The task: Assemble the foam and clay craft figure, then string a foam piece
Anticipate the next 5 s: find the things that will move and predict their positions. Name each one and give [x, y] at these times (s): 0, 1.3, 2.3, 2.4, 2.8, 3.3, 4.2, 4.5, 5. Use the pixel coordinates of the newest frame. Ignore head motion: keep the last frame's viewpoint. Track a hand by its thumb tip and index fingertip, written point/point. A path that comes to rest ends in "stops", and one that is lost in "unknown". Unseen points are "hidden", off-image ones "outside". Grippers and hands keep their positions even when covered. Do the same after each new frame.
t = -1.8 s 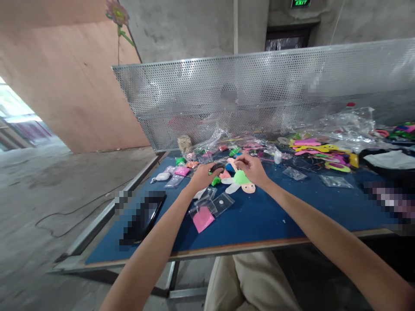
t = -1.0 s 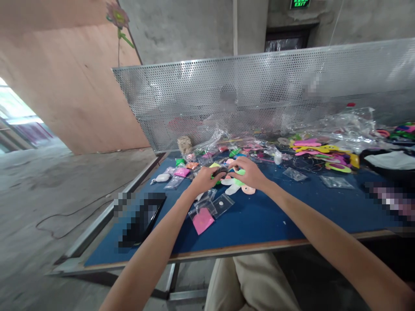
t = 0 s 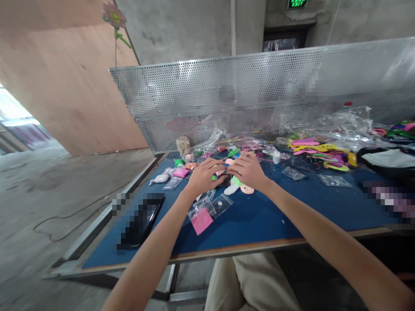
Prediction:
small clear bag of dark clay: [224, 179] [231, 184] [229, 181] [229, 181] [227, 177] [230, 179] [229, 176] [226, 173] [224, 165]
left hand: [226, 177]/[228, 171] [226, 182]/[232, 183] [233, 188]/[233, 186] [232, 186]/[234, 182] [228, 180]/[230, 176] [225, 179]/[232, 177] [230, 183]/[232, 181] [229, 181]/[231, 178] [224, 175]/[227, 165]
right hand: [230, 172]/[229, 172] [231, 170]/[232, 172] [231, 168]/[231, 170] [230, 167]/[230, 168] [229, 169]/[232, 174] [229, 169]/[229, 173] [230, 166]/[230, 171] [229, 168]/[230, 172] [232, 162]/[231, 165]

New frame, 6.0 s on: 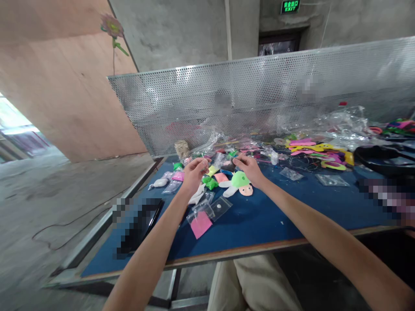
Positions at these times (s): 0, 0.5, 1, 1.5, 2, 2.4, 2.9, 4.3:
small clear bag of dark clay: [226, 162] [227, 176] hidden hidden hidden hidden [228, 185] [222, 186]
tiny piece of dark clay: [207, 161] [205, 161] [220, 166] [223, 167] [231, 161] [223, 164] [232, 162] [234, 160]
left hand: [207, 162]/[208, 164] [205, 160]/[206, 163] [219, 167]/[221, 169] [223, 169]/[224, 170] [215, 163]/[216, 170] [219, 167]/[222, 172] [223, 183]/[226, 179] [222, 184]/[218, 183]
right hand: [235, 160]/[234, 165] [227, 172]/[220, 163] [228, 169]/[224, 167] [228, 170]/[227, 167] [233, 163]/[232, 157] [228, 168]/[227, 165] [234, 162]/[231, 162] [237, 158]/[233, 161]

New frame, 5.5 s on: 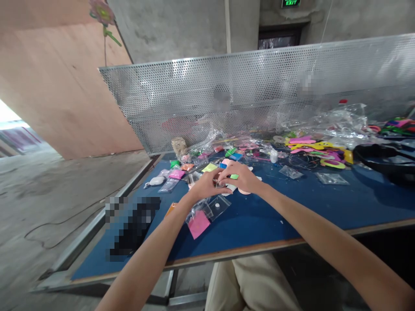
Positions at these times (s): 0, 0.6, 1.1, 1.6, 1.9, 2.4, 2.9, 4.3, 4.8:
small clear bag of dark clay: [221, 182] [220, 181] [219, 176] [221, 178] [221, 179] [221, 183] [220, 187] [221, 176] [217, 173]
left hand: [233, 192]/[229, 176] [231, 191]/[230, 167] [226, 183]/[222, 181] [229, 188]/[225, 187] [229, 187]/[223, 191] [230, 192]/[223, 195] [229, 194]/[222, 198] [225, 183]/[225, 183] [221, 182]/[215, 182]
right hand: [221, 182]/[220, 183] [225, 184]/[222, 183] [227, 175]/[228, 176] [225, 181]/[227, 181] [224, 188]/[227, 184] [224, 200]/[231, 190] [221, 206]/[228, 194] [230, 172]/[231, 174] [227, 172]/[228, 169]

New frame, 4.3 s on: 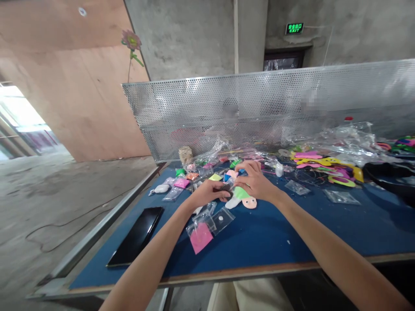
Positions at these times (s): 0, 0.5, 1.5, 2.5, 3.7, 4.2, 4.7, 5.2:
green foam and clay turtle figure: [242, 195] [242, 195] [242, 195] [244, 193] [308, 155] [265, 148] [244, 151] [246, 150]
small clear bag of dark clay: [227, 187] [223, 184] [225, 194] [204, 189] hidden hidden hidden hidden
left hand: [231, 195]/[231, 195] [227, 193]/[221, 193] [228, 187]/[229, 186] [205, 180]/[203, 176] [213, 182]/[215, 181] [215, 188]/[216, 187] [214, 188]/[215, 189] [215, 189]/[216, 191]
right hand: [236, 184]/[237, 186] [233, 184]/[235, 181] [231, 189]/[234, 189] [246, 197]/[239, 181] [303, 157]/[303, 149] [264, 154]/[264, 137] [235, 146]/[236, 140] [226, 175]/[223, 174]

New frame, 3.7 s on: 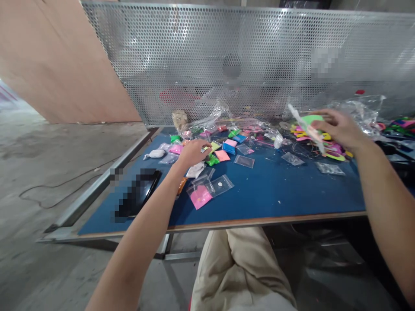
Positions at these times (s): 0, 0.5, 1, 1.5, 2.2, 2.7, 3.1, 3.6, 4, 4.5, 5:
green foam and clay turtle figure: [311, 126] [267, 116] [244, 120] stops
thin metal wire: hidden hidden hidden hidden hidden hidden [225, 137] [245, 147] [241, 146] [220, 135] [237, 152]
left hand: [211, 149]/[212, 148] [212, 154]/[213, 154] [211, 155]/[212, 157] [212, 156]/[212, 158] [212, 156]/[212, 159] [212, 157]/[212, 159] [213, 157]/[213, 158] [214, 155]/[212, 156] [215, 143]/[214, 141] [226, 141]/[228, 144] [229, 148]/[230, 149]
right hand: [309, 126]/[310, 118] [267, 121]/[271, 101] [235, 111]/[237, 105] [222, 144]/[219, 143] [221, 141]/[219, 140] [223, 141]/[221, 140] [232, 136]/[231, 137] [256, 147]/[256, 149] [253, 143]/[252, 144] [238, 160]/[237, 161] [246, 164]/[248, 162]

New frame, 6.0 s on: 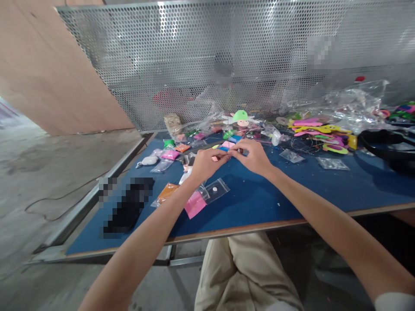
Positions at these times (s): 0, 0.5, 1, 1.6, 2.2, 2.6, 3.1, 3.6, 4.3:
thin metal wire: [232, 151] [234, 152] [238, 153] [249, 144] [248, 144] [239, 155] [251, 150] [250, 157] [239, 147]
left hand: [229, 156]/[230, 157] [228, 156]/[229, 158] [224, 158]/[225, 161] [215, 157]/[215, 159] [216, 163]/[217, 164] [215, 161]/[215, 163] [215, 156]/[215, 158] [206, 141]/[209, 144] [225, 150]/[227, 151]
right hand: [231, 152]/[230, 155] [235, 149]/[234, 152] [238, 150]/[238, 152] [246, 151]/[245, 153] [245, 154]/[244, 157] [237, 165]/[235, 166] [252, 147]/[256, 150] [226, 155]/[222, 150] [233, 148]/[232, 148]

